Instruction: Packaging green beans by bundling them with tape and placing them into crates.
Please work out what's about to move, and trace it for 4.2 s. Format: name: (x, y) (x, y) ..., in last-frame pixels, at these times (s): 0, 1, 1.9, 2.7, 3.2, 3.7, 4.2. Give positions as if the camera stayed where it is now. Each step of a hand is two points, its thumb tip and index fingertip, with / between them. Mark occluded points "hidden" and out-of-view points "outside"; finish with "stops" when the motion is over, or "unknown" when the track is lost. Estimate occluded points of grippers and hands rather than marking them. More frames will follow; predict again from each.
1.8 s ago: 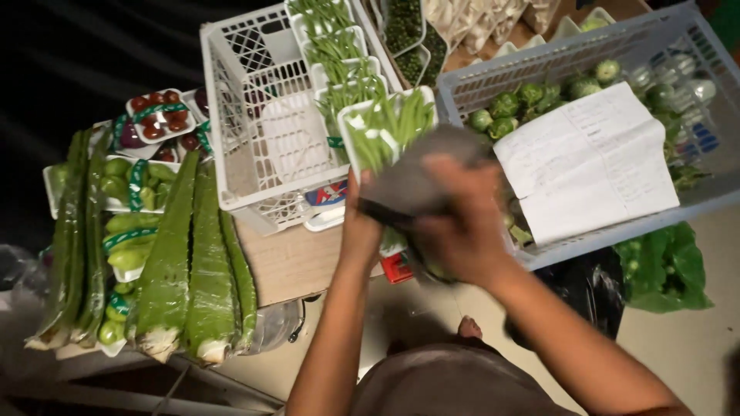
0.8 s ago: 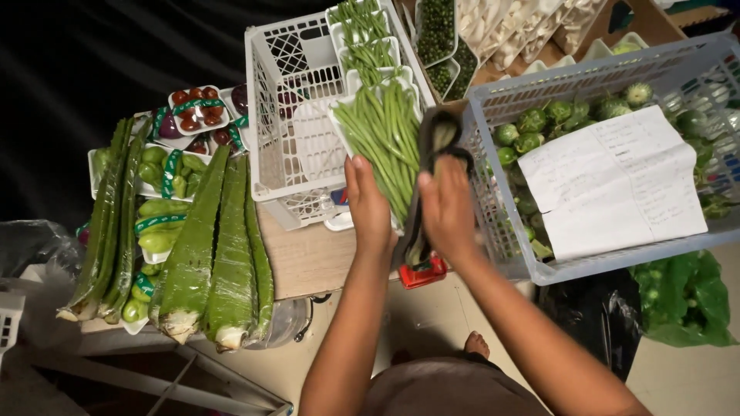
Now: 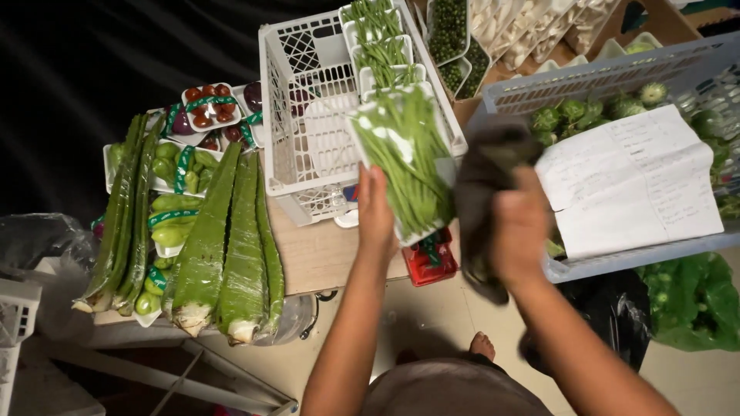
wrapped tray of green beans: (404, 164) (351, 169) (428, 236) (341, 256) (353, 284) (359, 263) (359, 263)
grey and camouflage cloth: (488, 202) (410, 230) (478, 200) (479, 293) (464, 197) (465, 215) (465, 215)
left hand: (371, 174)/(365, 164) (317, 187)/(315, 176) (439, 236)/(399, 175) (330, 262)/(308, 237) (347, 257)/(318, 290) (342, 276)/(339, 288) (354, 285)/(358, 287)
right hand: (501, 190)/(506, 165) (416, 201)/(425, 192) (464, 211)/(455, 224) (485, 246)/(487, 259) (461, 220)/(471, 202) (462, 229)/(462, 225) (458, 231)/(461, 229)

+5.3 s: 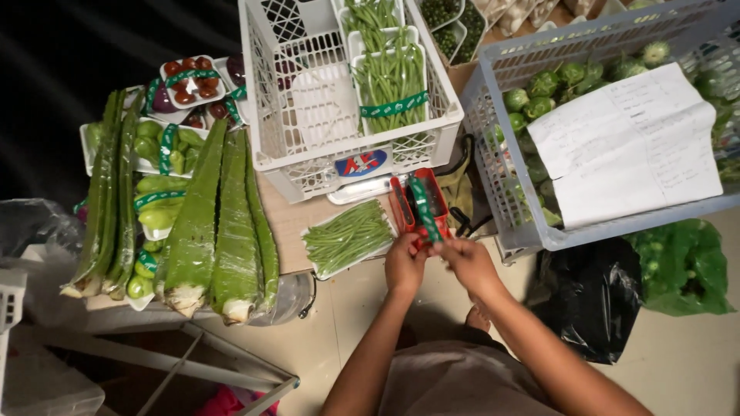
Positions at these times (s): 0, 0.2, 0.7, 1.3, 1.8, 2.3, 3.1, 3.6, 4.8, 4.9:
strip of green printed tape: (431, 229) (442, 263) (450, 294) (457, 312) (459, 313) (457, 317) (367, 254) (368, 251) (374, 262) (373, 261)
left hand: (430, 248)/(421, 238) (426, 249)/(419, 241) (421, 246)/(444, 243) (438, 241)/(446, 242) (430, 247)/(442, 246) (427, 254)/(433, 256) (345, 207)/(343, 210) (342, 206)/(340, 212) (362, 205)/(353, 236) (360, 206)/(354, 235)
right hand: (436, 243)/(436, 249) (453, 293)/(445, 304) (468, 347)/(458, 355) (481, 383)/(494, 401) (482, 378)/(486, 392) (484, 373)/(482, 386) (393, 298)/(388, 305) (397, 294)/(392, 302) (410, 301)/(404, 308) (411, 301)/(405, 308)

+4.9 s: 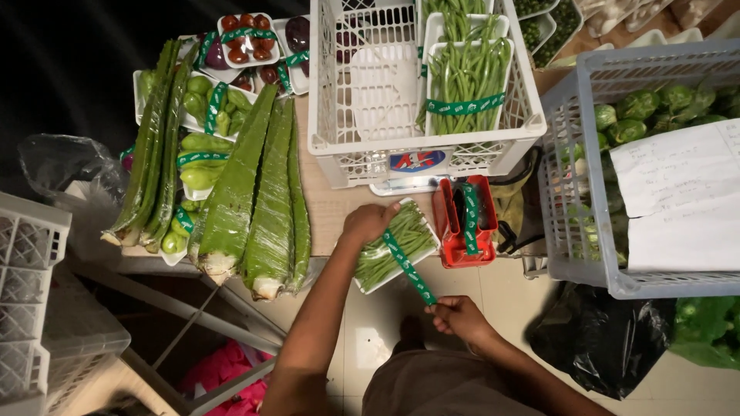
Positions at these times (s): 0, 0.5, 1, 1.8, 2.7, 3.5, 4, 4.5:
wrapped tray of green beans: (392, 246) (392, 252) (428, 262) (469, 260) (493, 145) outside outside outside
strip of green printed tape: (402, 259) (396, 262) (408, 278) (447, 263) (464, 157) outside (386, 21) (386, 16)
left hand: (400, 201)/(386, 228) (397, 200)/(398, 219) (440, 197)/(444, 221) (510, 214)/(476, 217) (390, 144)/(410, 138) outside outside outside
right hand: (433, 306)/(425, 311) (434, 280)/(427, 282) (445, 260)/(440, 255) (536, 212)/(484, 216) (546, 173)/(496, 153) (529, 204)/(500, 196) (520, 208)/(493, 205) (512, 188)/(494, 183)

